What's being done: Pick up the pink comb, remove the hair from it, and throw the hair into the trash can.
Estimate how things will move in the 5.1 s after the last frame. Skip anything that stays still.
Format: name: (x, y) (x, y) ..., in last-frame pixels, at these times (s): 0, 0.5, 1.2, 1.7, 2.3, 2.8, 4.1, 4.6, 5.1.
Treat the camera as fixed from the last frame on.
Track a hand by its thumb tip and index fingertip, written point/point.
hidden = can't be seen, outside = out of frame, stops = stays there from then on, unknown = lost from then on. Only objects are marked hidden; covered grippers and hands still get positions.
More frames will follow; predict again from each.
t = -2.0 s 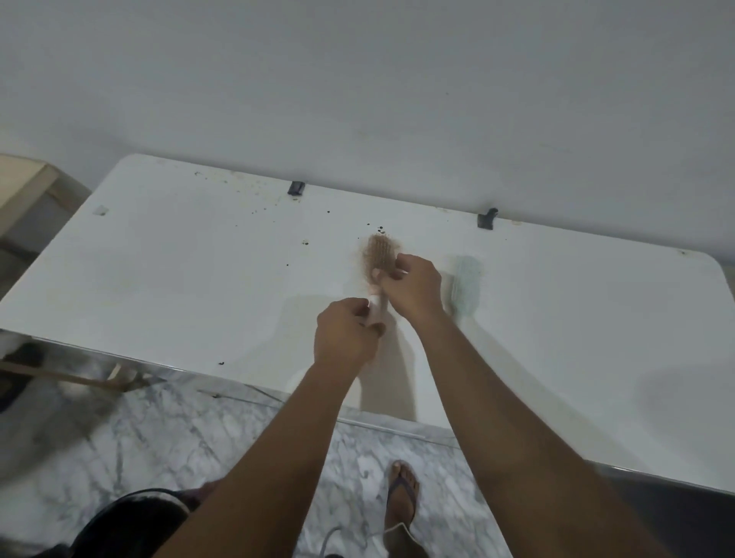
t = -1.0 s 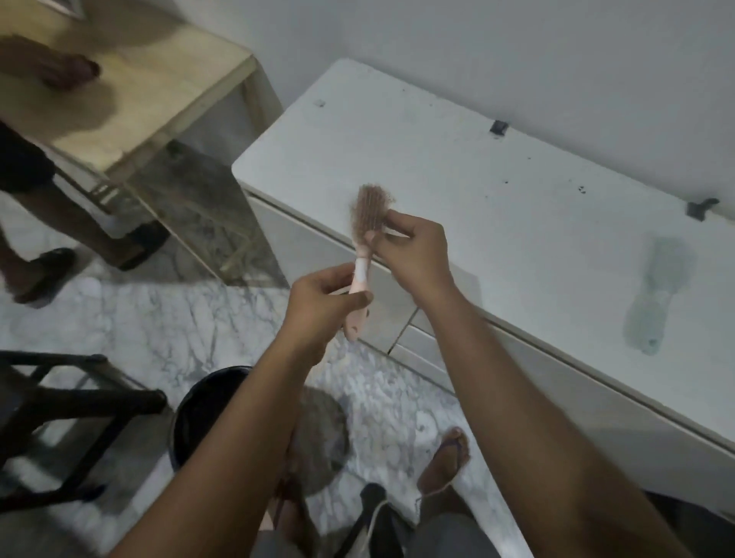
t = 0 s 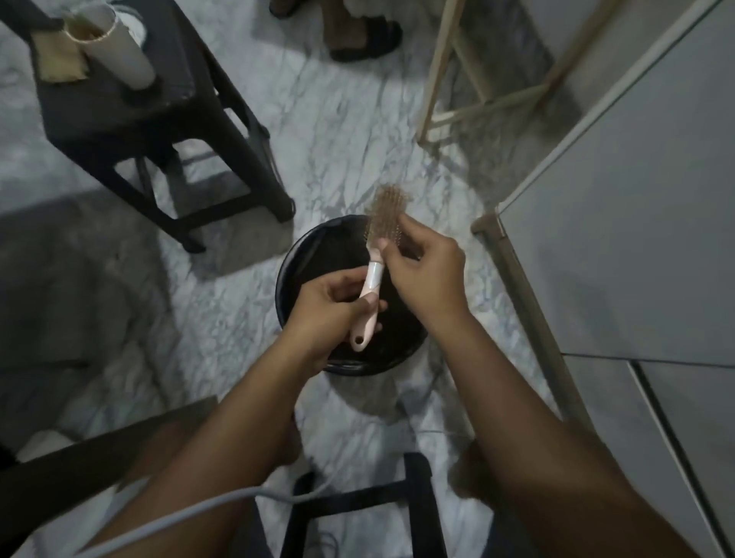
pink hairbrush: (377, 262) (340, 339) (319, 307) (291, 292) (321, 300) (320, 302) (322, 297) (293, 283) (306, 294)
left hand: (373, 298)/(376, 276) (339, 378)/(344, 350) (319, 317)/(327, 309) (293, 304)/(307, 299) (318, 315)/(331, 302) (314, 319)/(326, 303) (320, 332)/(334, 307) (296, 316)/(311, 294) (309, 323)/(322, 305)
right hand: (379, 238)/(400, 212) (347, 318)/(357, 284) (341, 267)/(339, 266) (380, 292)/(378, 294) (334, 303)/(350, 229) (361, 287)/(374, 307) (348, 279)/(351, 295) (367, 322)/(373, 302) (373, 273)/(368, 252)

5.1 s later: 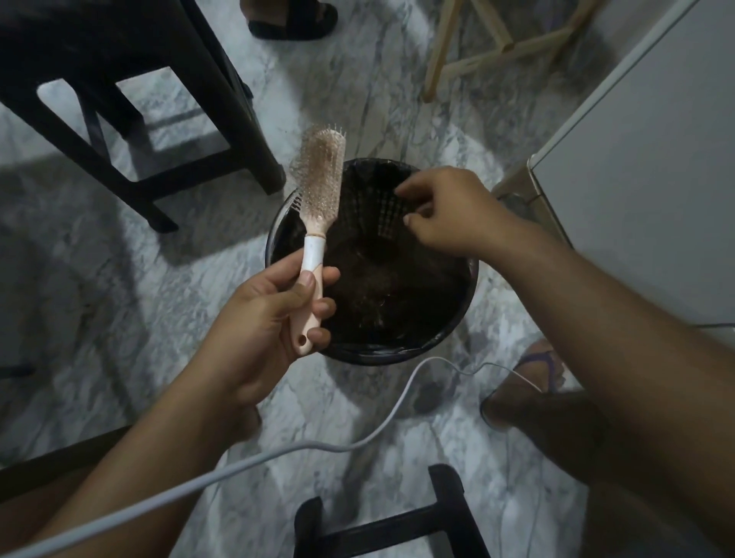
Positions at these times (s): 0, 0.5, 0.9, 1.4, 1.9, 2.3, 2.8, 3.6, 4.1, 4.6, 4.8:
pink hairbrush: (315, 236) (348, 270) (339, 269) (325, 260) (345, 268) (316, 258) (335, 254) (299, 228) (319, 244) (346, 278) (344, 277)
left hand: (320, 280)/(337, 254) (349, 309)/(360, 277) (341, 305)/(350, 275) (330, 297)/(338, 267) (346, 307)/(356, 274) (325, 291)/(335, 270) (336, 295)/(347, 262) (309, 271)/(327, 248) (325, 288)/(338, 262) (350, 317)/(357, 279) (349, 314)/(357, 280)
right hand: (405, 214)/(396, 188) (365, 208)/(378, 188) (390, 107)/(392, 116) (401, 197)/(392, 170) (370, 148)/(368, 143) (423, 143)/(424, 162) (368, 208)/(366, 167) (385, 291)/(381, 217) (375, 202)/(378, 179) (352, 230)/(356, 212) (359, 197)/(364, 199)

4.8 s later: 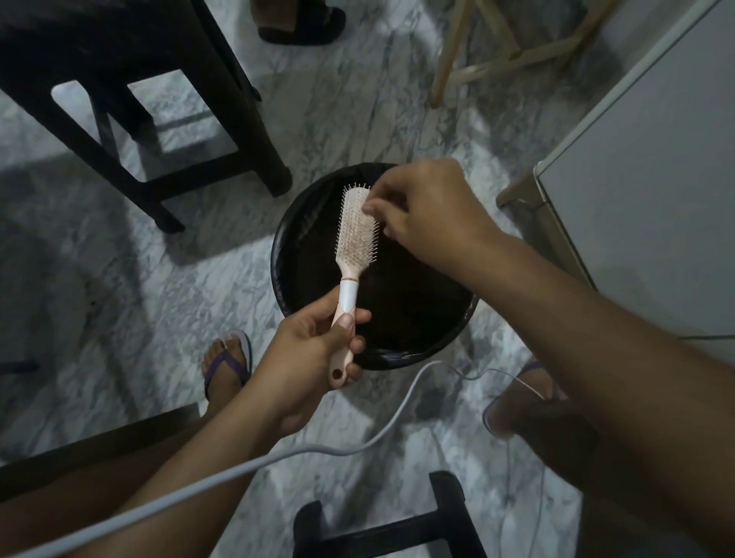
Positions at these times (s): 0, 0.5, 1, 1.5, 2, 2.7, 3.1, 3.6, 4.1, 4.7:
pink hairbrush: (349, 280) (339, 263) (343, 260) (348, 266) (337, 254) (327, 235) (321, 229) (331, 239) (356, 267) (346, 262)
left hand: (354, 317)/(362, 284) (343, 305)/(353, 275) (347, 305)/(354, 286) (349, 312)/(356, 292) (342, 300)/(350, 281) (338, 292)/(348, 265) (331, 285)/(342, 257) (337, 292)/(349, 266) (359, 317)/(363, 293) (352, 311)/(356, 286)
right hand: (366, 201)/(371, 203) (370, 231)/(393, 239) (355, 235)/(367, 258) (400, 127)/(389, 160) (434, 245)/(409, 204) (385, 207)/(384, 229) (387, 257)/(382, 230) (411, 220)/(385, 198) (349, 219)/(368, 179) (435, 102)/(431, 120)

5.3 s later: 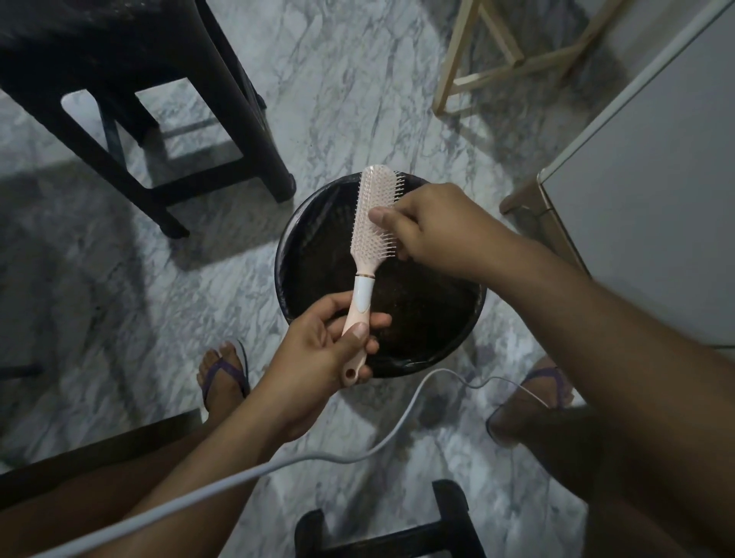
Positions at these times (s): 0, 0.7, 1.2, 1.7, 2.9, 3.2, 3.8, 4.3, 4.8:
left hand: (366, 326)/(372, 301) (363, 333)/(370, 307) (360, 330)/(375, 307) (362, 335)/(377, 299) (357, 319)/(368, 293) (361, 320)/(372, 286) (368, 315)/(374, 278) (365, 318)/(368, 276) (361, 316)/(375, 294)
right hand: (369, 208)/(407, 248) (383, 223)/(385, 202) (409, 156)/(405, 176) (396, 191)/(397, 180) (398, 181)/(395, 180) (369, 237)/(376, 232) (372, 209)/(376, 216) (357, 231)/(363, 241) (402, 154)/(407, 189)

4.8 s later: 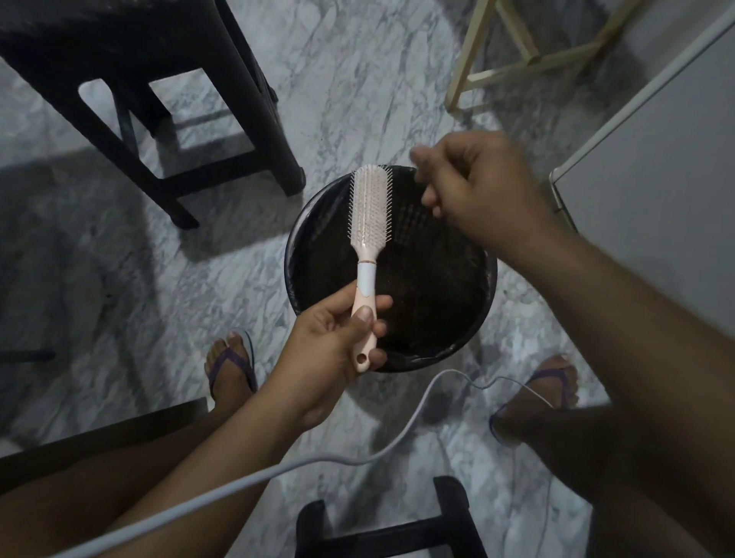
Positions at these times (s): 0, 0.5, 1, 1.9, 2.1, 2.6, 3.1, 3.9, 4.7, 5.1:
pink hairbrush: (366, 263) (374, 270) (365, 267) (352, 241) (357, 242) (366, 246) (363, 267) (374, 266) (371, 271) (370, 263)
left hand: (371, 310)/(385, 288) (378, 323)/(390, 284) (372, 314)/(386, 288) (362, 296)/(380, 274) (363, 297)/(381, 274) (373, 304)/(389, 274) (366, 319)/(373, 276) (380, 317)/(391, 287) (382, 318)/(393, 287) (376, 312)/(389, 281)
right hand: (417, 148)/(421, 184) (372, 229)/(384, 206) (438, 131)/(426, 150) (451, 162)/(461, 199) (410, 267)/(404, 225) (405, 237)/(394, 233) (368, 232)/(380, 197) (420, 175)/(405, 176) (398, 182)/(397, 201) (389, 198)/(391, 224)

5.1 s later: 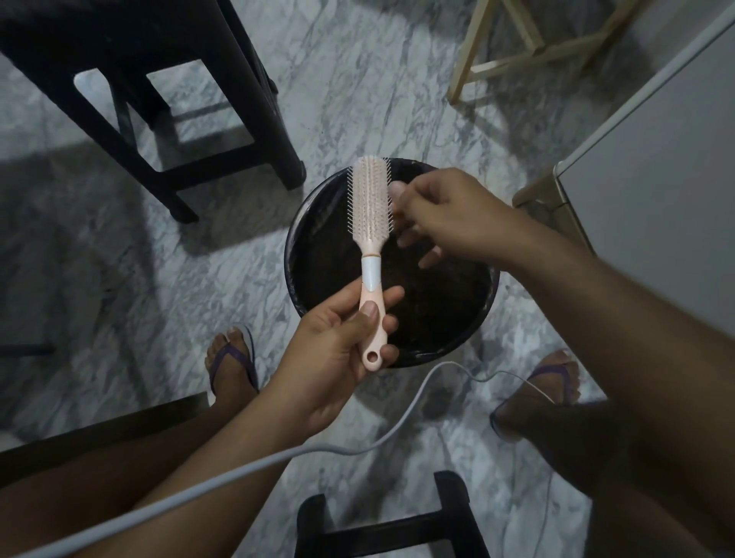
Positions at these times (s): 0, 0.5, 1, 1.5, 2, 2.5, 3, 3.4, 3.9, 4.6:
pink hairbrush: (371, 257) (368, 266) (372, 268) (379, 249) (370, 245) (364, 256) (373, 263) (351, 228) (371, 246) (371, 254)
left hand: (376, 306)/(390, 275) (372, 311)/(381, 283) (374, 316)/(380, 278) (381, 303)/(390, 265) (373, 297)/(387, 262) (368, 303)/(377, 277) (371, 313)/(382, 273) (359, 286)/(375, 253) (373, 301)/(392, 270) (372, 307)/(388, 278)
right hand: (390, 189)/(392, 217) (418, 146)/(417, 174) (377, 223)/(383, 218) (394, 174)/(401, 191) (360, 219)/(395, 202) (419, 151)/(418, 175) (386, 221)/(390, 211) (442, 194)/(433, 198) (396, 164)/(379, 180) (421, 168)/(415, 167)

